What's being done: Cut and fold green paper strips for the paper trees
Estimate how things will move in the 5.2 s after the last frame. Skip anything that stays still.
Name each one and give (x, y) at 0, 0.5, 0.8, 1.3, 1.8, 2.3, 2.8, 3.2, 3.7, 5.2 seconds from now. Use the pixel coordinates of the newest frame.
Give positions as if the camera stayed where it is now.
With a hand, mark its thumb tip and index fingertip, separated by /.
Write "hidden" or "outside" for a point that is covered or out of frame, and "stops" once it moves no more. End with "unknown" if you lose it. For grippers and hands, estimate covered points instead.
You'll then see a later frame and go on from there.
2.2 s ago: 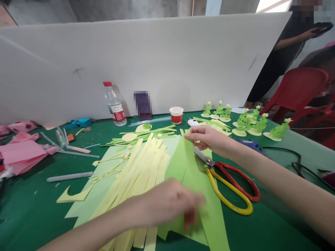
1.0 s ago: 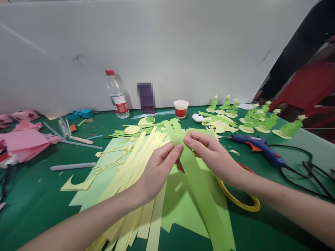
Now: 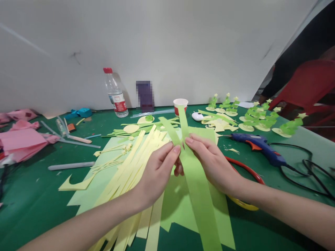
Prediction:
long green paper strip: (196, 178) (198, 178) (192, 179) (188, 171) (188, 164) (190, 169) (187, 160) (191, 172) (188, 163) (190, 166)
left hand: (180, 146)/(179, 165) (184, 150)/(183, 171) (180, 149)/(177, 170) (178, 144)/(174, 165) (172, 140)/(171, 158) (178, 145)/(177, 162) (180, 148)/(176, 165) (180, 150)/(174, 168) (177, 146)/(177, 165) (183, 155)/(176, 176)
right hand: (184, 137)/(197, 153) (177, 140)/(190, 157) (180, 141)/(190, 158) (181, 140)/(191, 154) (181, 138)/(190, 153) (182, 140)/(189, 155) (182, 140)/(193, 155) (186, 145)/(196, 161) (184, 149)/(200, 166) (188, 145)/(205, 165)

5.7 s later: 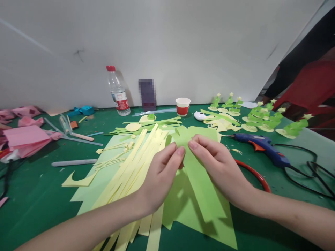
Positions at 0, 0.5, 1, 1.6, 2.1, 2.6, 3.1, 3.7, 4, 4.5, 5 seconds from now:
long green paper strip: (191, 160) (187, 155) (188, 154) (185, 151) (188, 148) (185, 144) (181, 140) (175, 137) (189, 139) (158, 112) (142, 121)
left hand: (183, 148)/(177, 168) (176, 141)/(177, 161) (182, 146)/(178, 166) (179, 144)/(178, 164) (186, 149)/(181, 172) (188, 150)/(180, 171) (183, 145)/(183, 167) (190, 149)/(188, 169) (195, 159)/(185, 176) (132, 119)/(130, 127) (126, 117)/(124, 115)
right hand: (188, 142)/(202, 160) (186, 144)/(200, 160) (188, 143)/(199, 160) (186, 146)/(197, 162) (192, 142)/(205, 162) (188, 140)/(197, 158) (194, 136)/(201, 158) (181, 145)/(180, 137) (198, 127)/(184, 120) (189, 107)/(183, 104) (156, 110)/(156, 112)

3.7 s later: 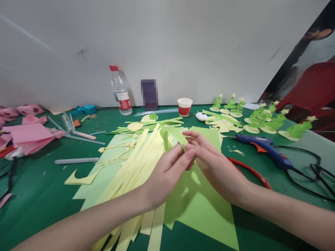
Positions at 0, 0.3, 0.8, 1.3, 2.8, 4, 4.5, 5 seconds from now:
long green paper strip: (178, 137) (193, 140) (161, 112) (144, 121) (149, 123) (150, 123) (145, 125) (145, 125)
stack of yellow paper circles: (135, 126) (135, 126) (135, 126) (135, 126) (128, 114) (130, 121) (117, 105) (119, 100)
left hand: (193, 149)/(191, 170) (198, 160)/(188, 176) (134, 118)/(132, 127) (128, 116)/(126, 114) (133, 124)/(133, 118) (138, 130)/(139, 127) (125, 114)/(124, 110) (127, 107)/(125, 106)
right hand: (184, 145)/(182, 137) (201, 127)/(188, 121) (191, 107)/(185, 104) (158, 110)/(158, 112) (162, 112)/(161, 115) (164, 110)/(162, 113) (164, 112)/(162, 115) (161, 110)/(161, 112)

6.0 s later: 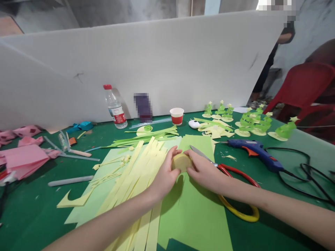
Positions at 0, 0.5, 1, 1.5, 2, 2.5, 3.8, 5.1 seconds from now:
stack of yellow paper circles: (181, 162) (180, 162) (177, 161) (179, 160) hidden (147, 139) (156, 126) (161, 125)
wide green paper sheet: (180, 202) (180, 202) (180, 202) (180, 202) (180, 202) (180, 202) (180, 202) (178, 173)
left hand: (180, 171)/(178, 148) (182, 171)/(182, 152) (181, 168)/(179, 148) (183, 170)/(182, 151) (190, 168)/(189, 152) (142, 131)/(140, 132) (143, 137)/(146, 132) (170, 185)/(179, 187)
right hand: (187, 168)/(182, 162) (187, 166)/(182, 162) (186, 160)/(184, 164) (185, 162)/(186, 164) (178, 172)/(178, 166) (164, 140)/(163, 144) (158, 137)/(157, 135) (177, 132)/(176, 128)

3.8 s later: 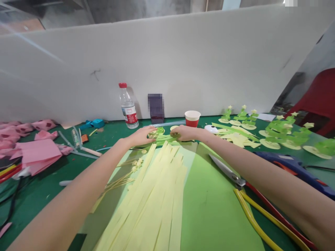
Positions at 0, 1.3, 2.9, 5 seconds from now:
wide green paper sheet: (199, 202) (196, 186) (201, 190) (173, 240)
left hand: (156, 139)/(158, 134) (192, 202)/(202, 205) (201, 178)/(200, 220) (260, 212)/(249, 227)
right hand: (172, 141)/(170, 138) (193, 137)/(192, 133) (294, 79)/(296, 77) unknown

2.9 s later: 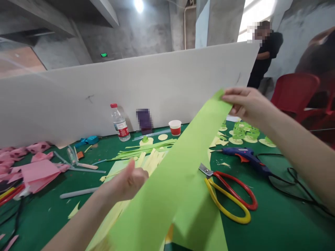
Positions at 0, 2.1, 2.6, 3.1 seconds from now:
wide green paper sheet: (170, 178) (158, 223) (160, 223) (166, 216)
left hand: (154, 163)/(161, 191) (184, 176)/(189, 190) (181, 173)/(185, 188) (184, 174)/(177, 180)

